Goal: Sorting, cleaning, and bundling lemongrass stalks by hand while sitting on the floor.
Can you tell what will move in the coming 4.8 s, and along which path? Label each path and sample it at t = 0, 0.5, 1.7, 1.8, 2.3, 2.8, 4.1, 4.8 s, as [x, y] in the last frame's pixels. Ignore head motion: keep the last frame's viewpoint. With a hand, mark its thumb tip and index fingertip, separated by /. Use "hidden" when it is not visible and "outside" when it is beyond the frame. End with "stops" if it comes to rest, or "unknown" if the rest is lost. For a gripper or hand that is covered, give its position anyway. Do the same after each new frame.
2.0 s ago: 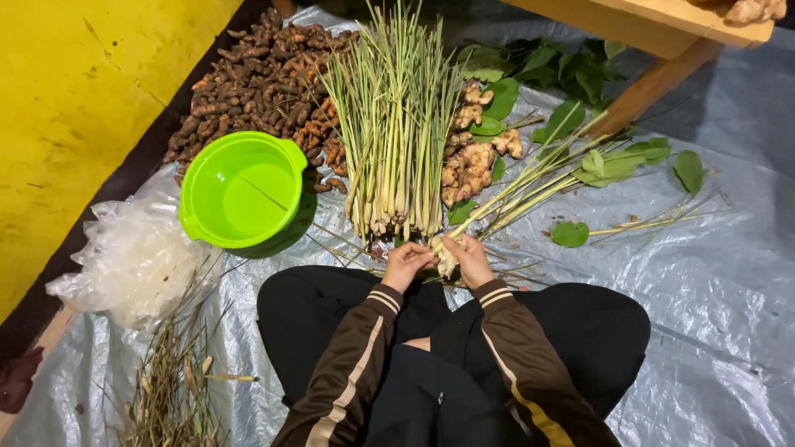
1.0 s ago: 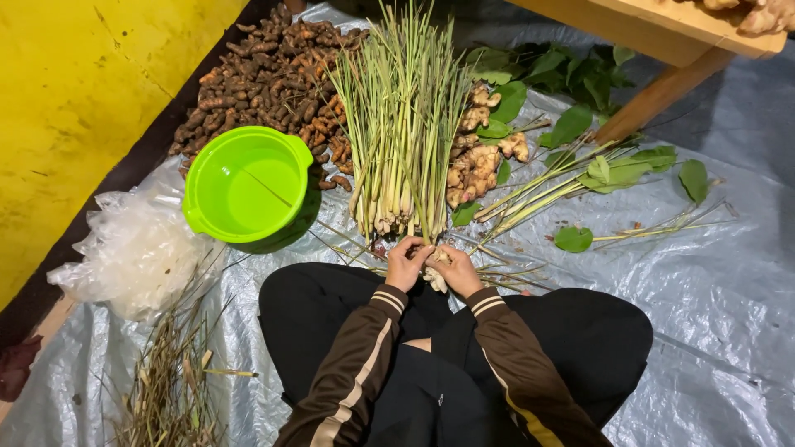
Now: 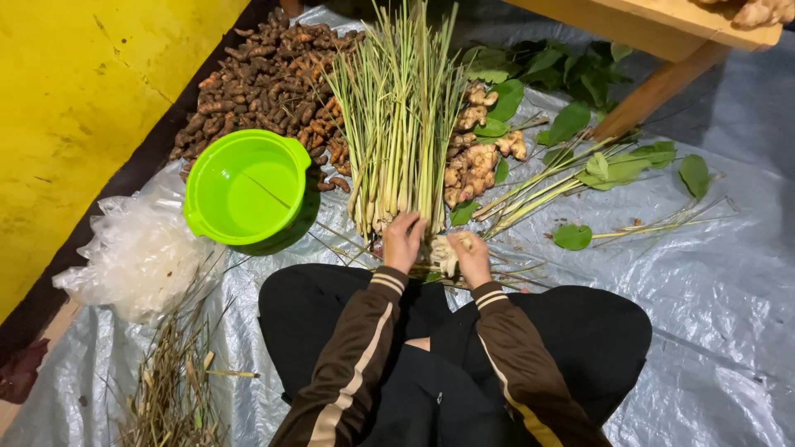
crumpled beige cloth: [443, 253] [473, 236] [540, 224] [538, 224] [529, 221] [479, 240] [500, 216] [458, 254]
lemongrass stalk: [424, 155] [420, 131] hidden hidden hidden hidden hidden hidden
lemongrass stalk: hidden hidden [536, 180] [536, 180] [540, 181] [519, 156] [530, 207] [513, 192]
left hand: [425, 220]/[419, 214] [421, 203]/[420, 198] [473, 221]/[476, 213] [478, 219]/[484, 206] [477, 227]/[479, 216] [459, 234]/[461, 230] [438, 244]/[436, 243] [448, 247]/[445, 236]
right hand: [447, 235]/[449, 237] [482, 221]/[483, 223] [552, 215]/[553, 201] [554, 222]/[558, 208] [537, 213]/[542, 209] [486, 219]/[483, 218] [505, 209]/[506, 206] [449, 255]/[455, 250]

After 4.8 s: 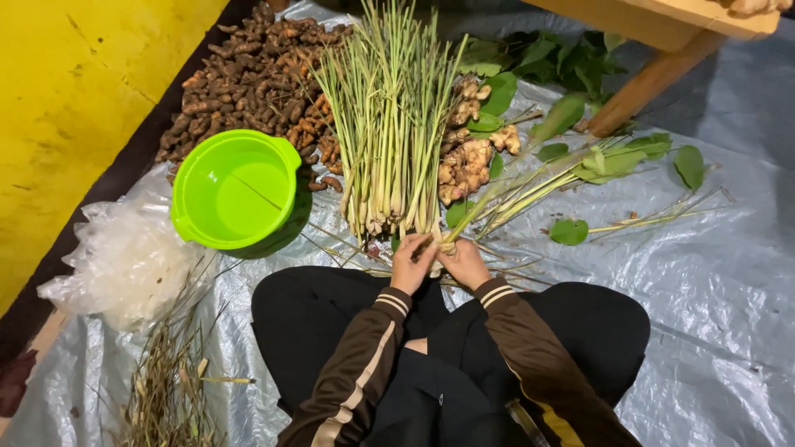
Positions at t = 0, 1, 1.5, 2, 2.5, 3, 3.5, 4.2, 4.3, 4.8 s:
crumpled beige cloth: [445, 252] [437, 257] [451, 234] [477, 216] [495, 213] [558, 210] [542, 212] [490, 224] [489, 224] [444, 241]
lemongrass stalk: [497, 189] [376, 181] [428, 152] [403, 126] [399, 119] hidden hidden hidden hidden hidden
thin lemongrass stalk: hidden hidden hidden hidden hidden [530, 182] [519, 187] [525, 178] [536, 168] [477, 160]
left hand: [435, 246]/[431, 235] [416, 235]/[425, 236] [419, 211]/[419, 207] [407, 188]/[412, 179] [410, 190]/[410, 183] [458, 205]/[461, 196] [473, 225]/[468, 218] [462, 220]/[465, 212] [463, 235]/[466, 233] [436, 248]/[440, 246]
right hand: [436, 254]/[442, 249] [431, 259]/[433, 252] [453, 242]/[449, 224] [482, 218]/[483, 209] [499, 212]/[505, 204] [562, 201]/[571, 205] [579, 201]/[561, 204] [497, 207]/[498, 206] [496, 206]/[498, 206] [448, 243]/[449, 230]

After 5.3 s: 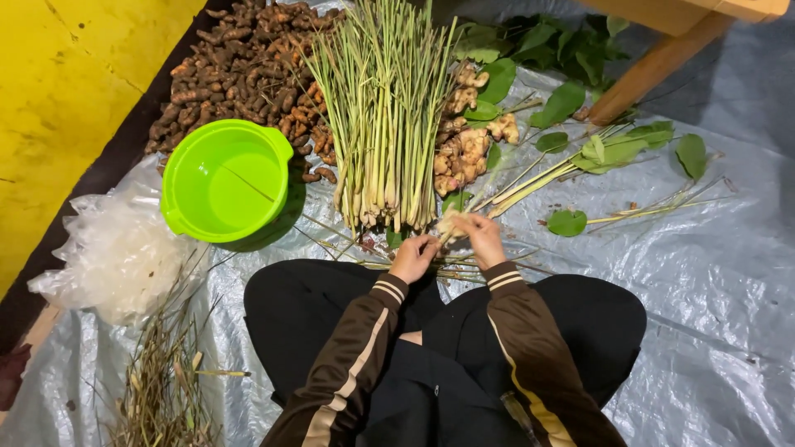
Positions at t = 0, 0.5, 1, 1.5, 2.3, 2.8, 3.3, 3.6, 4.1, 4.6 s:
crumpled beige cloth: [452, 225] [459, 217] [436, 227] [434, 236] [432, 242] [478, 211] [519, 210] [537, 212] [526, 210] [515, 201]
thin lemongrass stalk: [503, 178] [501, 178] [498, 162] [491, 154] [424, 155] [382, 125] [381, 116] hidden hidden hidden
left hand: [437, 248]/[442, 246] [435, 241]/[432, 244] [424, 234]/[424, 237] [429, 235]/[427, 236] [418, 220]/[420, 218] [384, 181]/[381, 180] [387, 175]/[380, 171] [465, 205]/[465, 199] [491, 223]/[495, 209] [469, 245]/[475, 238]
right hand: [453, 218]/[459, 217] [461, 212]/[465, 207] [449, 222]/[449, 218] [435, 231]/[437, 223] [432, 236]/[431, 230] [493, 201]/[492, 200] [546, 202]/[543, 201] [564, 204]/[559, 203] [553, 201]/[550, 200] [543, 191]/[527, 187]

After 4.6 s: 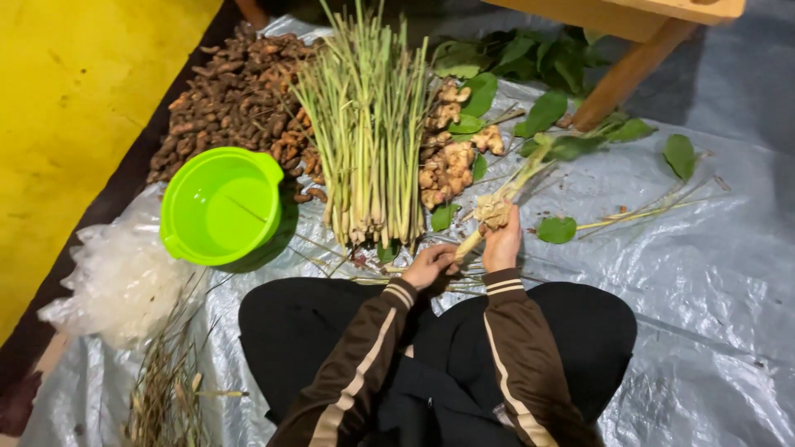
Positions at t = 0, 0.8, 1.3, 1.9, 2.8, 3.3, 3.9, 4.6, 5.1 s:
crumpled beige cloth: [492, 211] [402, 240] [417, 241] [455, 223] [404, 258] [423, 234] [446, 233] [409, 259] hidden
thick lemongrass stalk: [507, 196] [418, 182] [449, 189] [482, 207] [399, 232] [328, 229] [326, 235] stops
left hand: [453, 256]/[459, 248] [400, 259]/[403, 244] [406, 265]/[410, 254] [406, 265]/[406, 264] [413, 264]/[401, 248] [385, 252]/[383, 243] [391, 253]/[389, 244] [377, 249]/[369, 244] [379, 249]/[371, 245]
right hand: [517, 200]/[503, 196] [419, 251]/[421, 228] [416, 251]/[421, 238] [458, 219]/[456, 217] [407, 263]/[407, 247] [419, 242]/[423, 240] [446, 230]/[448, 230] [396, 265]/[401, 238] [400, 257]/[397, 251]

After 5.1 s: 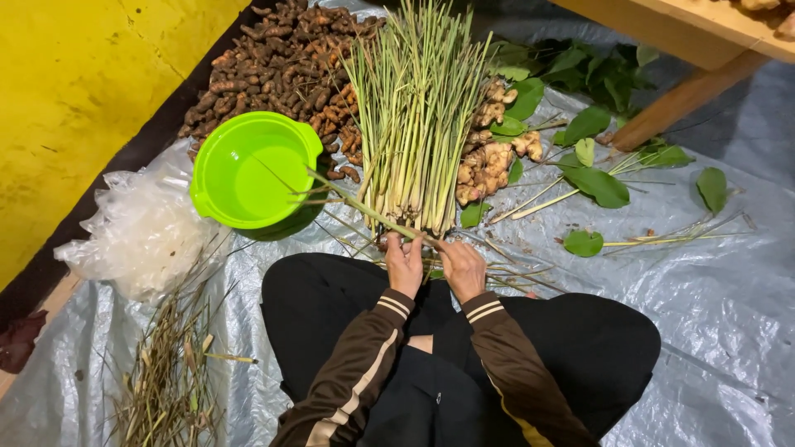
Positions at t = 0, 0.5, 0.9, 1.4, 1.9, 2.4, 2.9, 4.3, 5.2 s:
thick lemongrass stalk: [370, 212] [368, 205] [358, 243] [355, 247] [364, 266] [401, 293] [386, 262] [524, 207] [530, 224]
left hand: [420, 237]/[413, 233] [418, 234]/[412, 229] [430, 245]/[427, 242] [428, 242]/[427, 238] [434, 245]/[431, 237] [452, 254]/[448, 255] [443, 246]/[441, 247] [452, 245]/[445, 240] [447, 241]/[442, 249]
right hand: [439, 248]/[437, 243] [442, 252]/[440, 249] [436, 255]/[438, 246] [446, 247]/[445, 249] [441, 248]/[448, 240] [471, 235]/[470, 242] [479, 232]/[477, 242] [467, 231]/[470, 224] [471, 228]/[475, 226]

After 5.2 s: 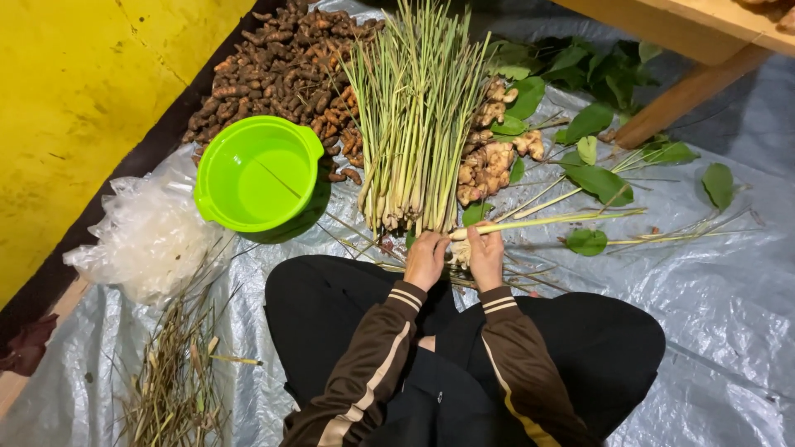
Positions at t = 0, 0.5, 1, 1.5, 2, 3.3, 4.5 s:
crumpled beige cloth: [461, 252] [472, 251] [470, 250] [459, 251] [457, 255] [494, 224] [459, 220]
thick lemongrass stalk: [532, 222] [524, 205] [525, 203] [512, 195] [455, 176] [439, 182] [485, 207]
left hand: [448, 240]/[443, 248] [460, 261]/[449, 259] [459, 256]/[455, 261] [443, 242]/[445, 254] [450, 224]/[451, 220] [434, 238]/[434, 223] [437, 245]/[440, 247]
right hand: [472, 227]/[477, 225] [483, 224]/[483, 225] [479, 226]/[480, 227] [472, 226]/[468, 213] [455, 238]/[453, 230] [512, 225]/[506, 216] [478, 210]/[481, 203]

